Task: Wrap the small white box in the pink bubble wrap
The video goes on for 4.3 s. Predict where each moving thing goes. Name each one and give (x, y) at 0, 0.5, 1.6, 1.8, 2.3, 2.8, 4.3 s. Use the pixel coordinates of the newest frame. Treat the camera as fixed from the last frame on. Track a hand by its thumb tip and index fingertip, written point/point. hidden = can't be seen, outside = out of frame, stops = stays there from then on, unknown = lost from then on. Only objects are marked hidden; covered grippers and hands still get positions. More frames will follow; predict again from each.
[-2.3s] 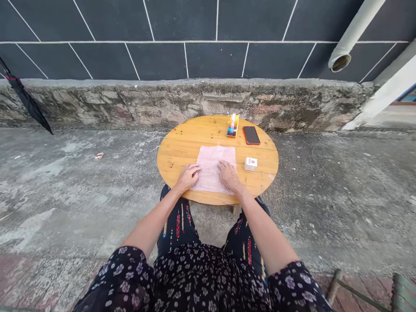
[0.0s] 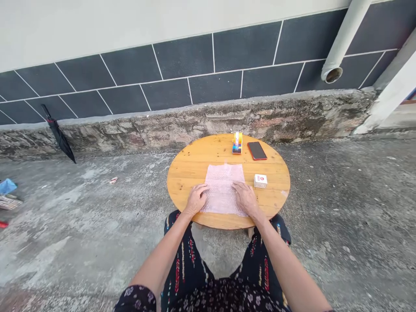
small white box: (261, 180) (261, 180) (261, 180) (261, 180) (238, 180) (223, 185) (224, 185)
left hand: (203, 195)/(210, 189) (220, 194)/(225, 188) (220, 191)/(222, 186) (209, 186)/(211, 181) (205, 197)/(209, 192) (205, 196)/(208, 193) (205, 209)/(207, 195)
right hand: (238, 193)/(231, 187) (236, 191)/(230, 186) (263, 189)/(260, 185) (257, 184)/(260, 171) (236, 183)/(236, 172) (222, 188)/(219, 178) (231, 201)/(229, 205)

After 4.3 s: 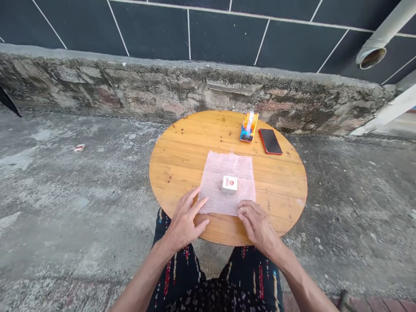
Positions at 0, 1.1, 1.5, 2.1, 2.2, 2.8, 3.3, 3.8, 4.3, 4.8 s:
pink bubble wrap sheet: (227, 184) (229, 177) (229, 178) (229, 175) (228, 175) (231, 173) (228, 175) stops
left hand: (203, 218)/(209, 200) (217, 187)/(217, 184) (217, 192)/(216, 194) (214, 184)/(212, 187) (217, 182)/(215, 186) (224, 180)/(230, 173) (232, 179)/(237, 177) (233, 182)/(233, 181) (231, 181)/(232, 178) (227, 181)/(233, 173)
right hand: (242, 214)/(239, 219) (255, 172)/(250, 169) (235, 192)/(227, 174) (253, 189)/(247, 173) (251, 195)/(250, 174) (250, 174)/(250, 167) (249, 178)/(248, 171) (251, 179)/(249, 174) (235, 192)/(230, 187) (233, 193)/(229, 186)

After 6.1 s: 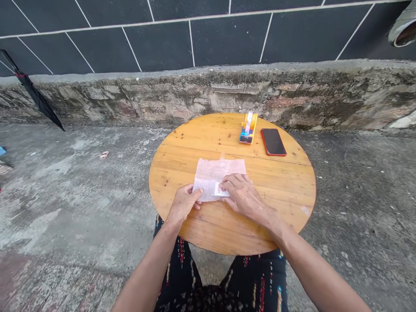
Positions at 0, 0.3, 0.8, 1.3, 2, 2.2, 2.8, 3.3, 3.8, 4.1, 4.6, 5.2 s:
pink bubble wrap sheet: (219, 179) (220, 180) (216, 182) (219, 181) (223, 180) (224, 180) (223, 179) (227, 186) (225, 184) stops
left hand: (204, 188)/(204, 191) (207, 189)/(205, 194) (203, 190)/(203, 194) (206, 192)/(206, 195) (211, 188)/(211, 189) (212, 193)/(214, 192) (214, 203)/(222, 197) (216, 203)/(222, 200) (216, 204)/(221, 204) (217, 205)/(218, 205) (217, 203)/(216, 206) (214, 205)/(215, 206)
right hand: (224, 197)/(221, 190) (223, 197)/(221, 190) (220, 202)/(218, 197) (219, 201)/(218, 197) (218, 202)/(217, 196) (218, 202)/(217, 196) (220, 197)/(213, 182) (255, 202)/(255, 198) (240, 197)/(246, 201) (243, 201)/(249, 206) (237, 200)/(239, 204) (236, 199)/(239, 204)

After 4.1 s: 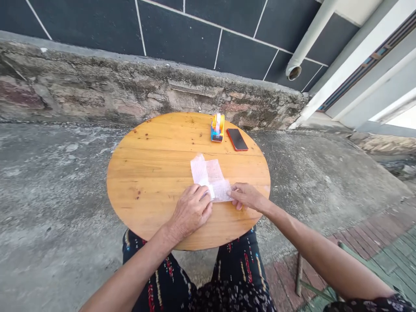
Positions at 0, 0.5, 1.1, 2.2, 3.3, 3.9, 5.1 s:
right hand: (228, 192)/(232, 196) (225, 192)/(226, 195) (224, 191)/(225, 196) (221, 186)/(222, 192) (227, 183)/(225, 193) (233, 188)/(228, 193) (213, 194)/(207, 190)

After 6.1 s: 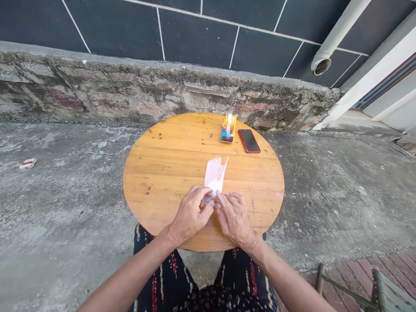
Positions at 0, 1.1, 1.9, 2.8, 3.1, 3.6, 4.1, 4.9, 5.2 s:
left hand: (211, 202)/(214, 194) (212, 200)/(220, 193) (213, 200)/(217, 178) (211, 199)/(218, 191) (215, 203)/(221, 196) (213, 204)/(219, 197) (213, 203)/(219, 200) (212, 203)/(222, 198) (212, 202)/(221, 198)
right hand: (220, 208)/(217, 191) (230, 184)/(220, 179) (220, 181)/(217, 186) (219, 208)/(216, 190) (223, 205)/(216, 194) (221, 205)/(216, 193) (225, 201)/(216, 193) (221, 198)/(215, 193) (221, 197)/(216, 194)

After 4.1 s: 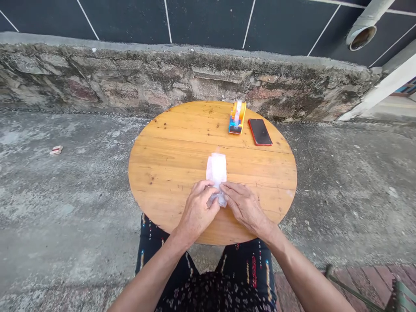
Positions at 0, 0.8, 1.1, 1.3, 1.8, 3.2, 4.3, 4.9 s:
left hand: (214, 198)/(220, 195) (213, 198)/(224, 193) (213, 197)/(224, 193) (214, 196)/(223, 193) (215, 196)/(224, 193) (208, 179)/(215, 179) (206, 182)/(222, 183) (205, 180)/(220, 181)

